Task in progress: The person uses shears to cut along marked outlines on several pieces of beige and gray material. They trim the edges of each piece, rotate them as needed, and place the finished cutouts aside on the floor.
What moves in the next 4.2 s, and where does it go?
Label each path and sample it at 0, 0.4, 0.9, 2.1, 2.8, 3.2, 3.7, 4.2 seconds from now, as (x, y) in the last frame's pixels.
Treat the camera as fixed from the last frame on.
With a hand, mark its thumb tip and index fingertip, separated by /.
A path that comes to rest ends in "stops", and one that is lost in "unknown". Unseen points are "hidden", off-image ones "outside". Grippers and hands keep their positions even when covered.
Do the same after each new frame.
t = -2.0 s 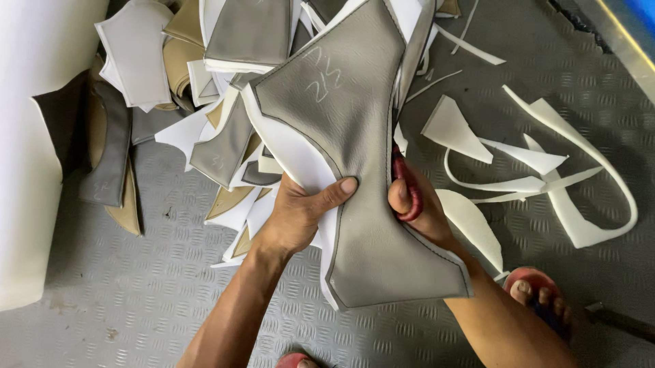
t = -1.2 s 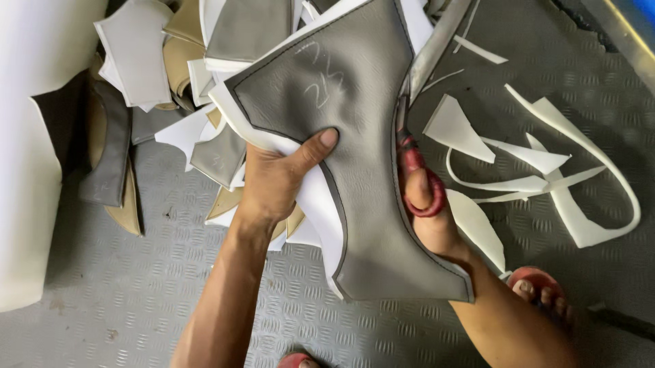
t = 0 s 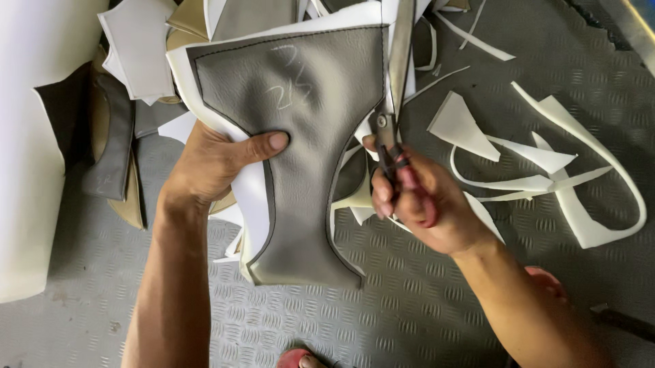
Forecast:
red-handled shears: (389, 133) (391, 135) (388, 143) (396, 214) (397, 218) (411, 226) (418, 224) (410, 224)
gray hourglass-shaped foam-backed panel: (297, 153) (287, 162) (282, 167) (245, 180) (263, 194) (290, 205) (311, 218) (316, 226)
left hand: (283, 142)/(282, 105) (276, 155)/(278, 114) (269, 162)/(273, 122) (215, 208)/(202, 161) (242, 221)/(245, 179) (261, 233)/(272, 189) (285, 242)/(305, 196) (295, 246)/(318, 210)
right hand: (409, 204)/(366, 148) (413, 204)/(367, 148) (410, 209)/(365, 154) (424, 258)/(381, 220) (445, 276)/(384, 226) (459, 274)/(406, 242) (461, 276)/(411, 249) (450, 277)/(397, 241)

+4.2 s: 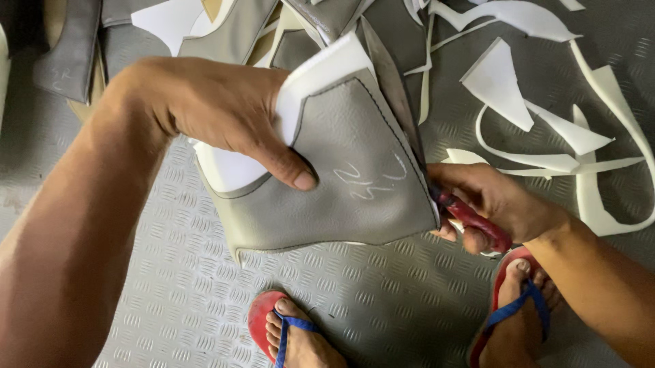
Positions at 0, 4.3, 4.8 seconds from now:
red-handled shears: (432, 186) (422, 116) (432, 129)
gray hourglass-shaped foam-backed panel: (327, 174) (323, 58) (350, 63)
left hand: (304, 193)/(329, 155) (351, 26)/(328, 24) (366, 48)/(350, 14)
right hand: (476, 249)/(408, 203) (442, 159)/(407, 122) (440, 167)/(405, 129)

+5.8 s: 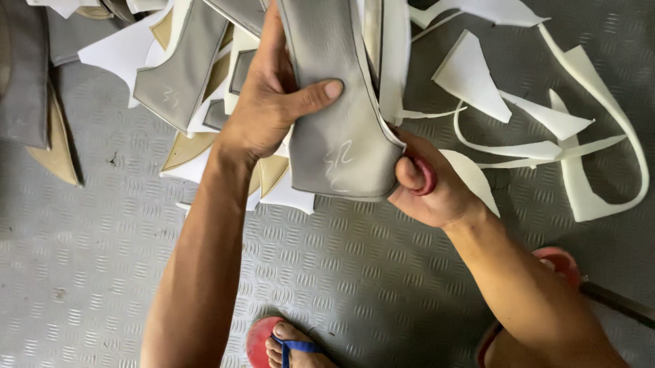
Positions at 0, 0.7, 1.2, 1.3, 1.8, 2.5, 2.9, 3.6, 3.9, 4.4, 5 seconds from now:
red-handled shears: (404, 153) (380, 138) (383, 138) (386, 132) (373, 112) (382, 105) (387, 91) (387, 87) (382, 94) (391, 127) (391, 122)
gray hourglass-shaped foam-backed panel: (333, 77) (333, 93) (346, 99) (357, 98) (350, 67) (369, 97) (359, 102) (324, 59) (322, 55) (267, 92) outside
left hand: (346, 92)/outside (300, 34)/outside (341, 31)/outside (346, 44)/(324, 15) (306, 4)/outside (338, 55)/(345, 48) (337, 64)/(344, 55) (297, 77)/(299, 54) (298, 79)/(301, 55) (256, 118)/(264, 85) (17, 79)/outside
right hand: (410, 163)/(361, 133) (393, 181)/(350, 143) (386, 168)/(350, 129) (392, 141)/(350, 120) (393, 178)/(353, 139) (381, 129)/(368, 136) (382, 123)/(359, 115) (409, 156)/(360, 103) (391, 164)/(357, 110) (390, 185)/(373, 130) (391, 180)/(381, 140)

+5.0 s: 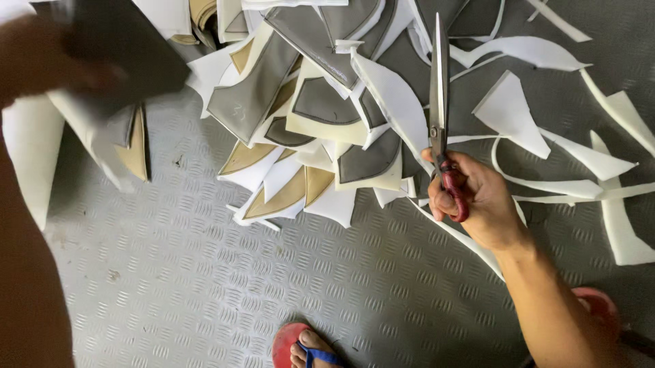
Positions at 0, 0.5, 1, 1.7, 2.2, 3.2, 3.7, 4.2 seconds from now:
red-handled shears: (439, 143) (450, 141) (435, 143) (515, 94) (459, 125) (449, 143) (448, 130) (450, 137)
gray hourglass-shaped foam-backed panel: (113, 72) (174, 92) stops
gray D-shaped foam-backed panel: outside outside outside (415, 82) (328, 34) (353, 38) (347, 45) (322, 51)
left hand: (131, 81)/(113, 71) outside outside (367, 162)/(370, 135) (336, 79)/(334, 58) (365, 88)/(354, 58) (352, 95)/(345, 70) (327, 95)/(327, 66)
right hand: (433, 198)/(427, 159) (458, 188)/(429, 153) (445, 186)/(414, 158) (458, 145)/(473, 102) (462, 189)/(435, 121) (458, 213)/(422, 164) (450, 202)/(427, 146) (460, 212)/(431, 150)

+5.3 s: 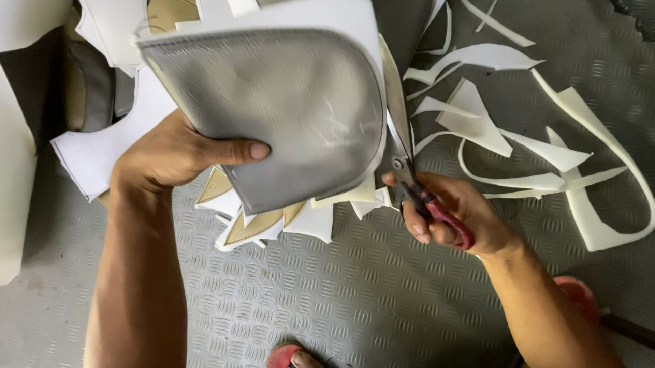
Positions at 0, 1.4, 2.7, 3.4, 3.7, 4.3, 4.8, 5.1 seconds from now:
red-handled shears: (403, 169) (423, 185) (422, 202) (415, 207) (407, 203) (388, 194) (383, 172) (375, 128)
gray D-shaped foam-backed panel: (281, 112) (284, 150) (314, 183) (322, 207) (317, 197) (304, 207) (309, 232) (331, 239)
left hand: (262, 155)/(266, 112) (251, 181)/(255, 157) (288, 208)/(297, 183) (302, 227)/(307, 209) (323, 178)/(313, 167) (330, 163)/(320, 177) (341, 197)/(327, 178) (367, 219)/(355, 209)
right hand: (439, 237)/(388, 180) (462, 245)/(409, 190) (449, 244)/(416, 221) (443, 251)/(390, 210) (434, 242)/(385, 210) (425, 238)/(370, 207) (404, 185)/(379, 190) (377, 183)/(367, 138)

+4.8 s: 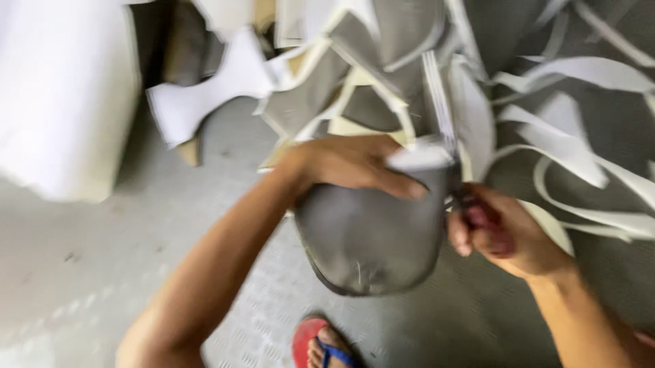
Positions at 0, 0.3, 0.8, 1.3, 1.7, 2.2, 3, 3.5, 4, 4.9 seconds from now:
red-handled shears: (457, 184) (459, 138) (485, 139) (514, 139) (514, 120) (418, 175) (427, 167) (417, 165) (428, 175) (458, 165)
gray D-shaped foam-backed panel: (368, 225) (386, 237) (494, 91) (439, 38) (425, 28) (272, 19) (297, 20) (310, 22) (344, 41) (385, 94)
left hand: (414, 199)/(396, 178) (432, 227)/(417, 214) (425, 206)/(448, 177) (463, 114)/(463, 102) (445, 96)/(437, 76) (329, 47)/(313, 24) (362, 58)/(343, 31) (362, 65)/(343, 38) (382, 99)/(365, 77) (404, 149)/(405, 142)
right hand: (478, 202)/(447, 202) (448, 193)/(447, 147) (515, 130)/(527, 87) (478, 130)/(482, 100) (477, 139)/(487, 96) (426, 208)/(404, 168) (448, 238)/(406, 171) (415, 222)/(397, 174) (437, 228)/(399, 170) (447, 171)/(430, 136)

